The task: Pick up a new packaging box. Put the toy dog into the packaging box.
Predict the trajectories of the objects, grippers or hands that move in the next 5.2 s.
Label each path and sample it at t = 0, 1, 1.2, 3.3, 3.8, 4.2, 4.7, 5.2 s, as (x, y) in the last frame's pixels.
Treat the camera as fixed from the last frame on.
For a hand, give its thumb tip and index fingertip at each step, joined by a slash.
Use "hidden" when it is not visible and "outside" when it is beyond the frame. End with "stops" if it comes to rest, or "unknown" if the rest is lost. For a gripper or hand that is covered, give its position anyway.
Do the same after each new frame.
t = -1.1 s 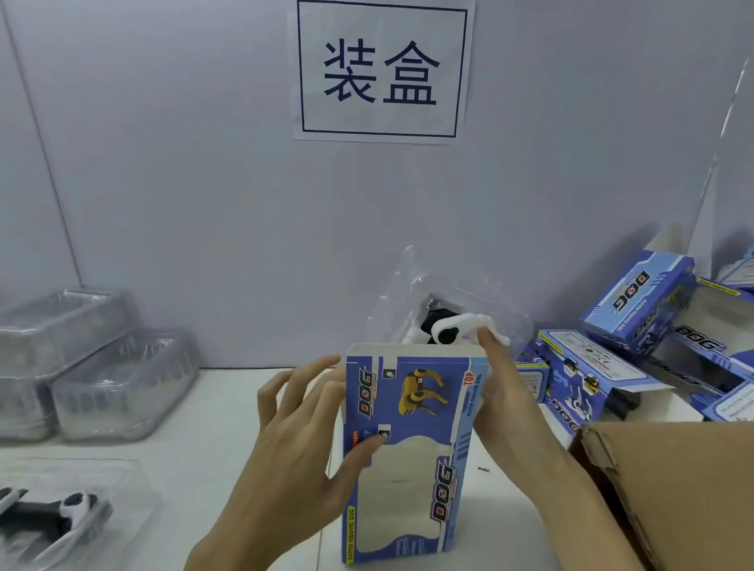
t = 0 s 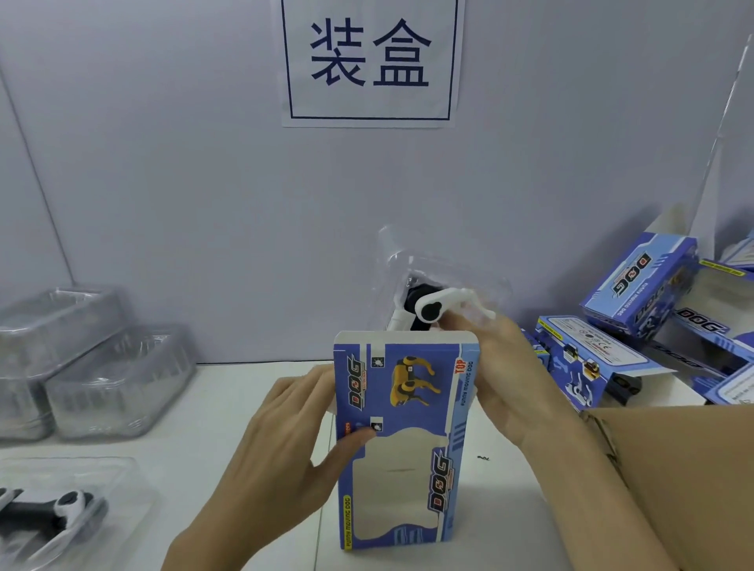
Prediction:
blue DOG packaging box: (401, 447) (414, 452) (411, 455) hidden hidden hidden (411, 460) (407, 460)
toy dog in clear plastic tray: (436, 310) (419, 311) (416, 314) hidden hidden hidden (412, 498) (413, 497)
left hand: (379, 429)/(364, 378) (379, 457)/(341, 352) (383, 451)/(355, 365) unknown
right hand: (439, 304)/(417, 305) (457, 287)/(416, 297) (464, 294)/(420, 291) unknown

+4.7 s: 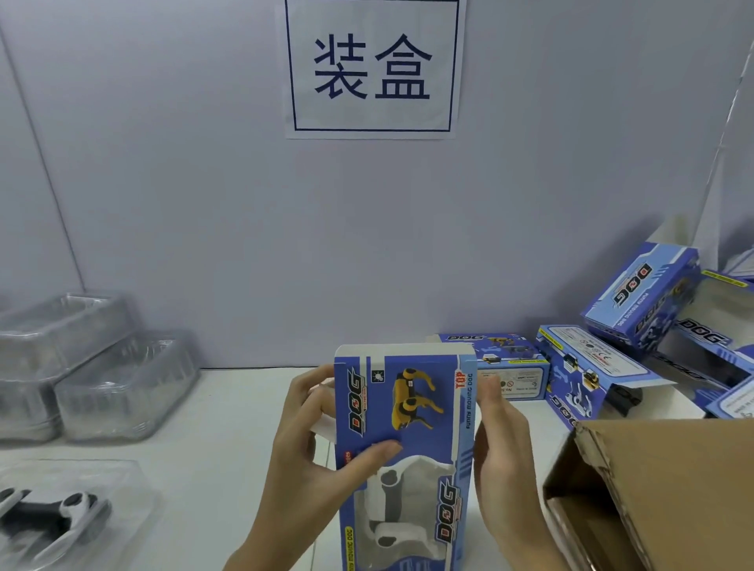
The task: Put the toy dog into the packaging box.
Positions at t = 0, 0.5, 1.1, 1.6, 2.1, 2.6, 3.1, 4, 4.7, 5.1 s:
blue DOG packaging box: (403, 469) (399, 469) (387, 448) (401, 450) (417, 473) (415, 474) (417, 474) (416, 474) (417, 475) (362, 413)
toy dog in clear plastic tray: (403, 506) (404, 505) (377, 398) (395, 384) (414, 407) (414, 410) hidden hidden hidden hidden
left hand: (396, 448)/(369, 384) (384, 463)/(348, 375) (407, 450)/(378, 373) (389, 429)/(339, 351) (407, 444)/(372, 385) (384, 422)/(376, 408) (390, 427)/(359, 376) (390, 422)/(385, 409) (404, 443)/(390, 418) (404, 453)/(416, 436)
right hand: (484, 385)/(435, 367) (454, 399)/(419, 380) (373, 438)/(398, 387) (455, 400)/(457, 366) (446, 405)/(454, 393) (480, 397)/(456, 397) (467, 412)/(461, 387) (464, 413)/(445, 396) (467, 414)/(446, 410) (462, 385)/(451, 386)

